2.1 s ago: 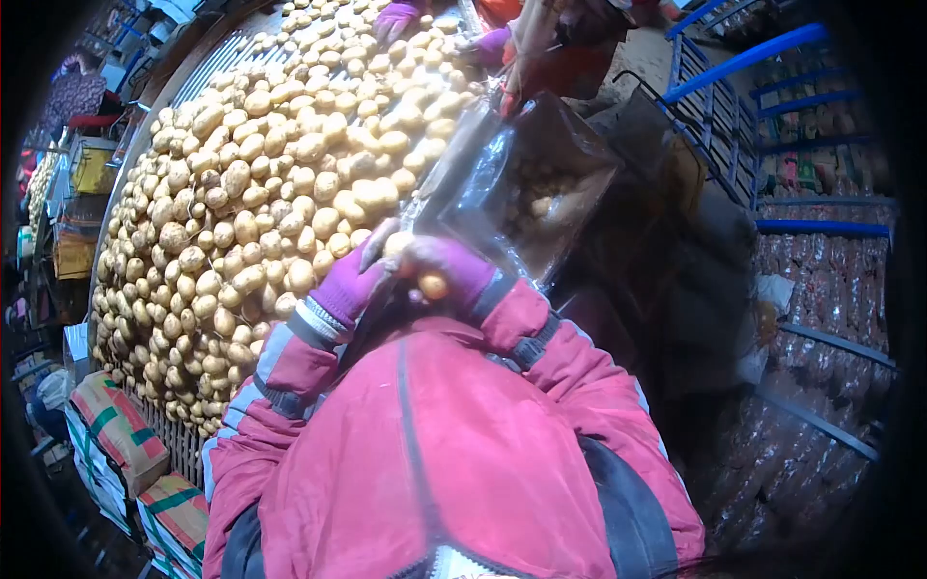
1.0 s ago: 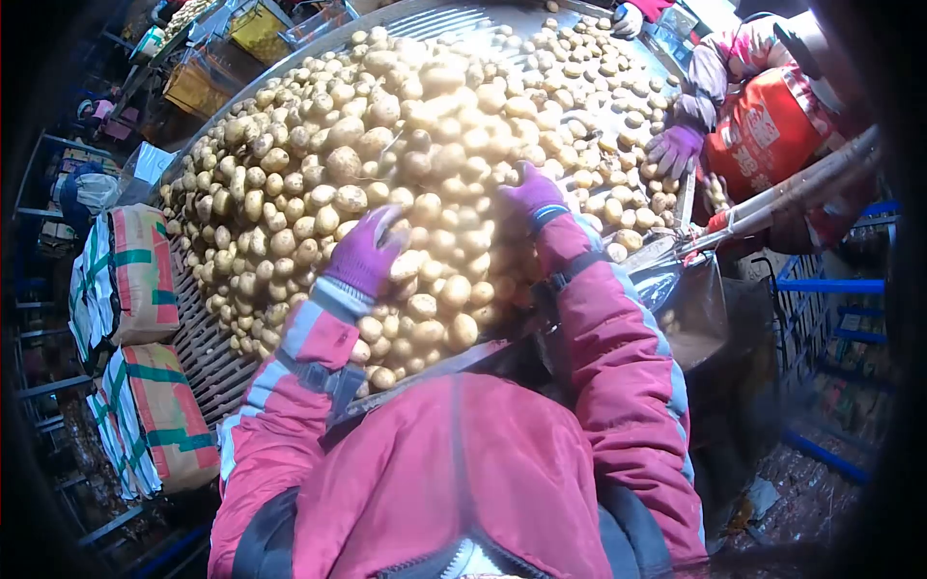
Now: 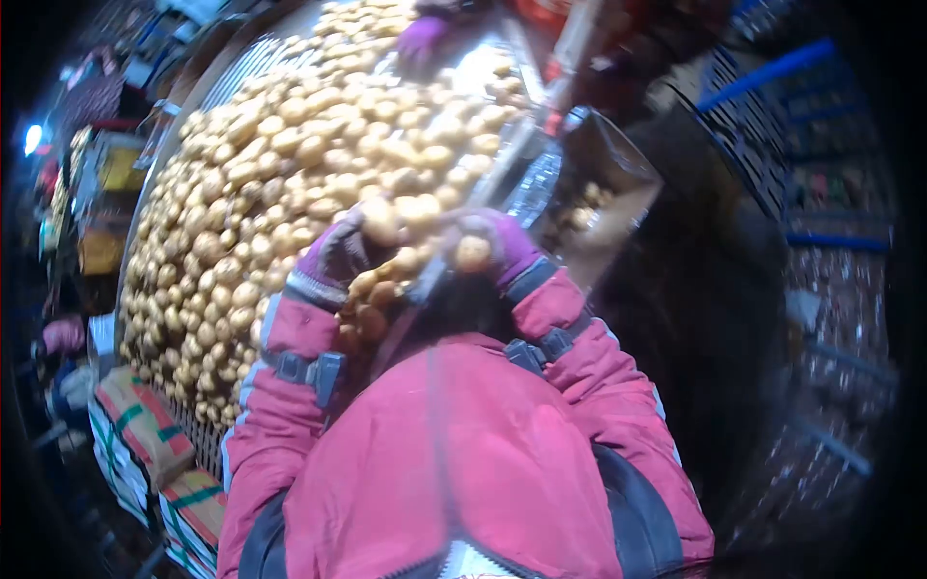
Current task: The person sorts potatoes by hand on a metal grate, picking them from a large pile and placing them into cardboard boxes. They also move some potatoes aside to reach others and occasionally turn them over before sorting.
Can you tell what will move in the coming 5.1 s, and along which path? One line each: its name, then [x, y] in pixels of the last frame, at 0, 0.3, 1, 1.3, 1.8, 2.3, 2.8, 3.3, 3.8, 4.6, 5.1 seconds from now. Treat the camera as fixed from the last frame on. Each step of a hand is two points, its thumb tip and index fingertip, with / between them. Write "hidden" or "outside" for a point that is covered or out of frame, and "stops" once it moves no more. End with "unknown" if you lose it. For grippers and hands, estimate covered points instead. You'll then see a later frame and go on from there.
oval yellow potato: [380, 221] [455, 237] hidden hidden hidden hidden hidden hidden hidden hidden hidden
round yellow potato: [472, 253] [544, 304] hidden hidden hidden hidden hidden hidden hidden hidden hidden
oval tan potato: hidden hidden hidden hidden hidden [364, 162] [394, 240] [682, 296] hidden hidden hidden
oblong yellow potato: hidden hidden hidden hidden hidden [247, 111] [367, 212] [687, 269] hidden hidden hidden
left hand: [377, 219]/[395, 202] [462, 206]/[479, 208] [517, 272]/[513, 255] [446, 291]/[453, 284] [261, 286]/[268, 267] [251, 131]/[239, 115] [371, 228]/[358, 186] [478, 306]/[482, 280] [437, 318]/[443, 290] [241, 106]/[236, 94] [246, 176]/[249, 166]
right hand: [456, 239]/[447, 225] [545, 270]/[523, 267] [737, 313]/[731, 299] [576, 224]/[556, 212] [297, 165]/[296, 153] [360, 149]/[355, 147] [370, 202]/[355, 210] [711, 276]/[694, 266] [664, 209]/[645, 203] [365, 212]/[361, 213] [339, 206]/[334, 208]

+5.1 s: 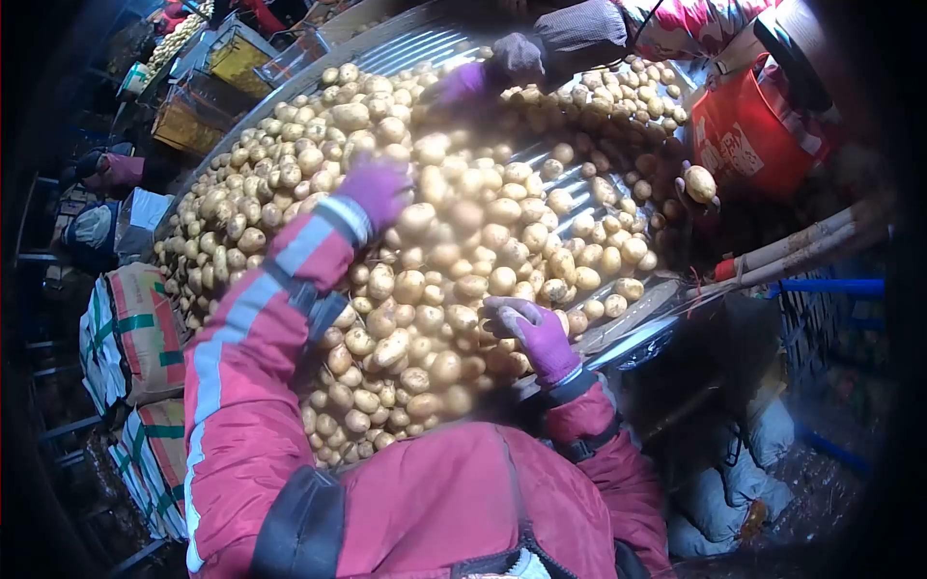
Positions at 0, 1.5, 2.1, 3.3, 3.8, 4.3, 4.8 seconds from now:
large blemished potato: hidden [374, 135] [517, 320] hidden hidden hidden hidden
left hand: [404, 200]/[409, 187] [382, 152]/[363, 132] [507, 343]/[517, 286] [510, 438]/[520, 423] [330, 339]/[326, 311] [340, 248]/[324, 213] [405, 320]/[401, 270]
right hand: [505, 313]/[492, 303] [505, 312]/[482, 316] [525, 367]/[531, 338] [628, 408]/[622, 388] [484, 285]/[484, 255] [497, 277]/[499, 253] [442, 312]/[422, 305]

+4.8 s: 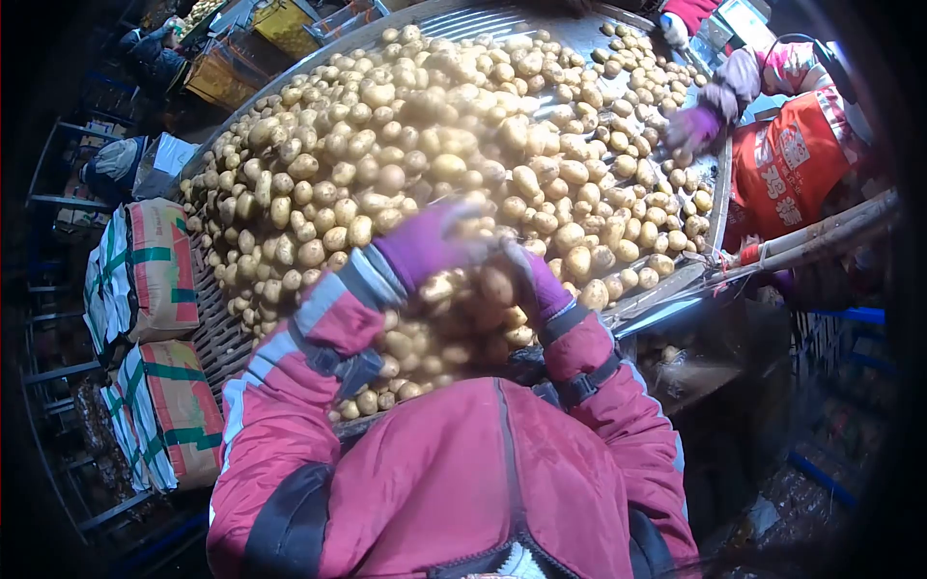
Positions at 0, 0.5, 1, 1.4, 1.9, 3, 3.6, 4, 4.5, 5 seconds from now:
speckled oval potato: [497, 285] [547, 306] [574, 354] hidden hidden hidden hidden hidden hidden hidden
pale yellow potato: hidden [438, 109] [552, 286] [669, 411] hidden hidden hidden hidden hidden hidden
small yellow potato: hidden hidden hidden hidden hidden [455, 161] [535, 322] [558, 348] [572, 352] [572, 363]
left hand: [473, 244]/[471, 199] [441, 121]/[439, 96] [555, 281]/[555, 271] [655, 420]/[658, 397] [586, 407]/[604, 402] [468, 167]/[455, 158] [462, 275]/[449, 233] [452, 224]/[456, 182] [470, 232]/[462, 208] [471, 227]/[472, 202]
right hand: [506, 245]/[481, 241] [547, 281]/[531, 265] [574, 326]/[567, 304] [669, 411]/[666, 404] [745, 446]/[746, 437] [566, 241]/[565, 223] [551, 293]/[520, 301] [555, 330]/[538, 319] [570, 326]/[552, 316] [569, 338]/[551, 329]

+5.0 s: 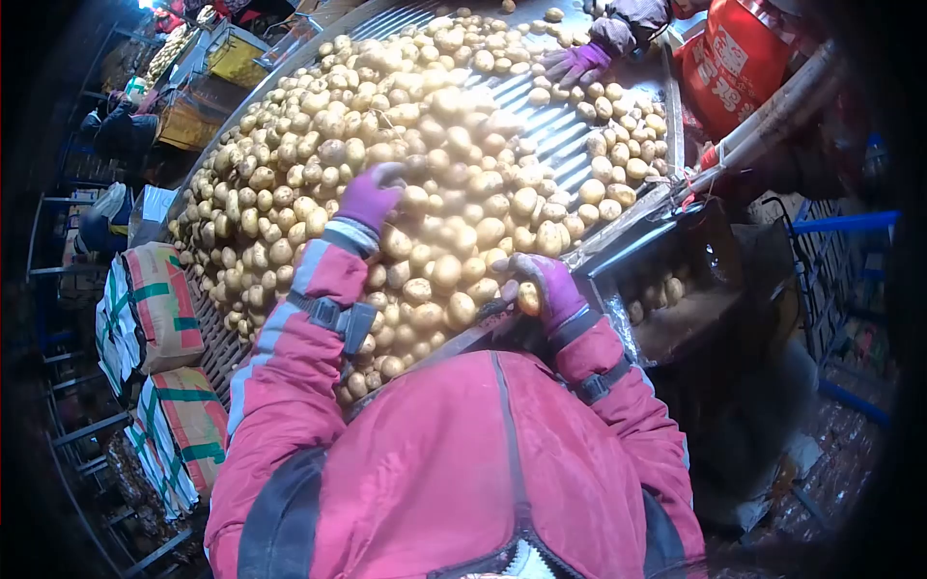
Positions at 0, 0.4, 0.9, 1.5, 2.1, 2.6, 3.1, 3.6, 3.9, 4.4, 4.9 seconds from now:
small yellow potato: [527, 298] [538, 313] [609, 356] [719, 436] hidden hidden hidden hidden hidden hidden hidden
oval yellow potato: hidden [416, 197] [599, 324] [741, 419] hidden hidden hidden hidden hidden hidden hidden
oblong pale potato: hidden hidden hidden hidden hidden hidden [339, 269] [317, 267] [330, 268] [329, 266] [553, 312]
round tan potato: hidden hidden hidden hidden hidden hidden hidden hidden hidden [471, 209] [559, 353]
left hand: [405, 191]/[404, 170] [427, 205]/[418, 175] [599, 352]/[614, 298] [600, 346]/[608, 320] [461, 287]/[465, 273] [391, 247]/[407, 221] [333, 255]/[343, 250] [313, 267]/[324, 258] [324, 270]/[329, 261] [323, 266]/[337, 257] [541, 326]/[545, 287]
right hand: [514, 272]/[499, 269] [526, 285]/[509, 276] [616, 318]/[593, 313] [753, 426]/[737, 412] [752, 382]/[742, 376] [580, 278]/[571, 265] [443, 214]/[437, 205] [441, 210]/[440, 192] [439, 220]/[440, 203] [469, 216]/[457, 186] [556, 331]/[542, 313]

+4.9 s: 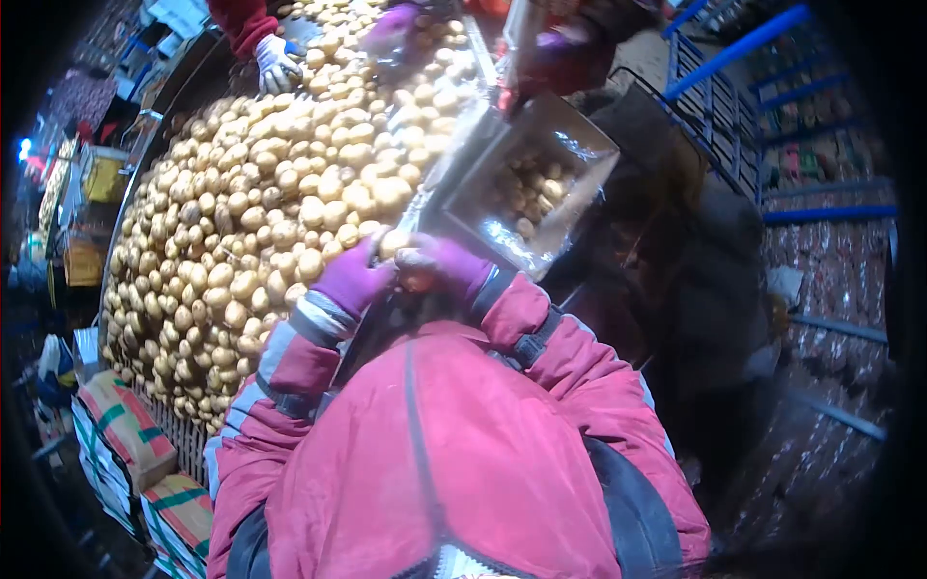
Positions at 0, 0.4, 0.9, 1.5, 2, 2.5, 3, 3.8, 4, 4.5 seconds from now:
oblong pale potato: [395, 245] [545, 243] [660, 231] hidden hidden hidden hidden hidden hidden hidden
round tan potato: [417, 278] [556, 271] [657, 252] hidden hidden hidden hidden hidden hidden hidden
blemished oval potato: hidden hidden hidden hidden hidden hidden hidden [362, 125] [367, 153] hidden
left hand: [391, 263]/[384, 230] [466, 271]/[465, 247] [363, 277]/[361, 259] [288, 263]/[277, 249] [327, 247]/[319, 201] [323, 154]/[317, 125] [241, 268]/[230, 249] [272, 130]/[268, 121] [275, 128]/[267, 120] [310, 170]/[325, 171]
right hand: [398, 257]/[386, 251] [559, 242]/[540, 247] [663, 236]/[653, 231] [514, 197]/[502, 189] [348, 233]/[325, 210] [344, 129]/[343, 103] [282, 118]/[282, 113] [361, 111]/[357, 114] [362, 131]/[354, 138] [349, 206]/[336, 206]

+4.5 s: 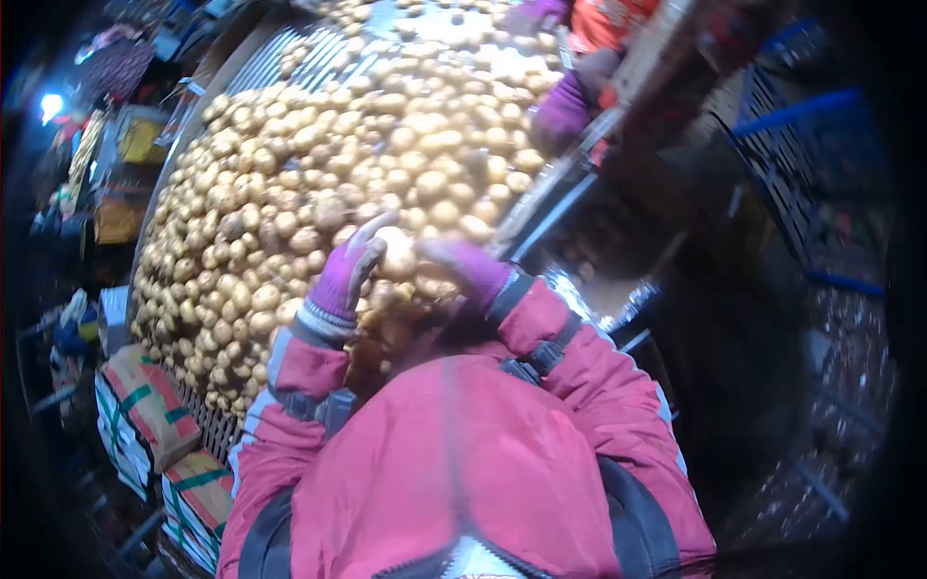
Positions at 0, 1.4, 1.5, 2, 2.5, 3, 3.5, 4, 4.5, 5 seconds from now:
round brownish potato: hidden hidden hidden hidden [430, 235] [460, 287] [635, 308] [635, 322] [683, 356] hidden
oval tan potato: hidden hidden hidden hidden hidden [433, 259] [630, 275] [634, 289] [695, 331] hidden
yellow potato: hidden hidden hidden hidden hidden hidden hidden [426, 173] [414, 166] [452, 256]
left hand: [380, 239]/[394, 224] [353, 241]/[333, 209] [369, 268]/[353, 231] [270, 218]/[261, 204] [322, 127]/[321, 115] [391, 266]/[386, 228] [388, 219]/[369, 176] [429, 173]/[424, 153] [410, 156]/[414, 136] [452, 249]/[456, 227]
right hand: [419, 266]/[403, 259] [504, 240]/[494, 227] [442, 227]/[433, 219] [321, 221]/[314, 198] [419, 206]/[409, 204] [448, 249]/[426, 242] [640, 281]/[629, 265] [650, 288]/[636, 276] [715, 319]/[702, 309] [621, 278]/[602, 268]

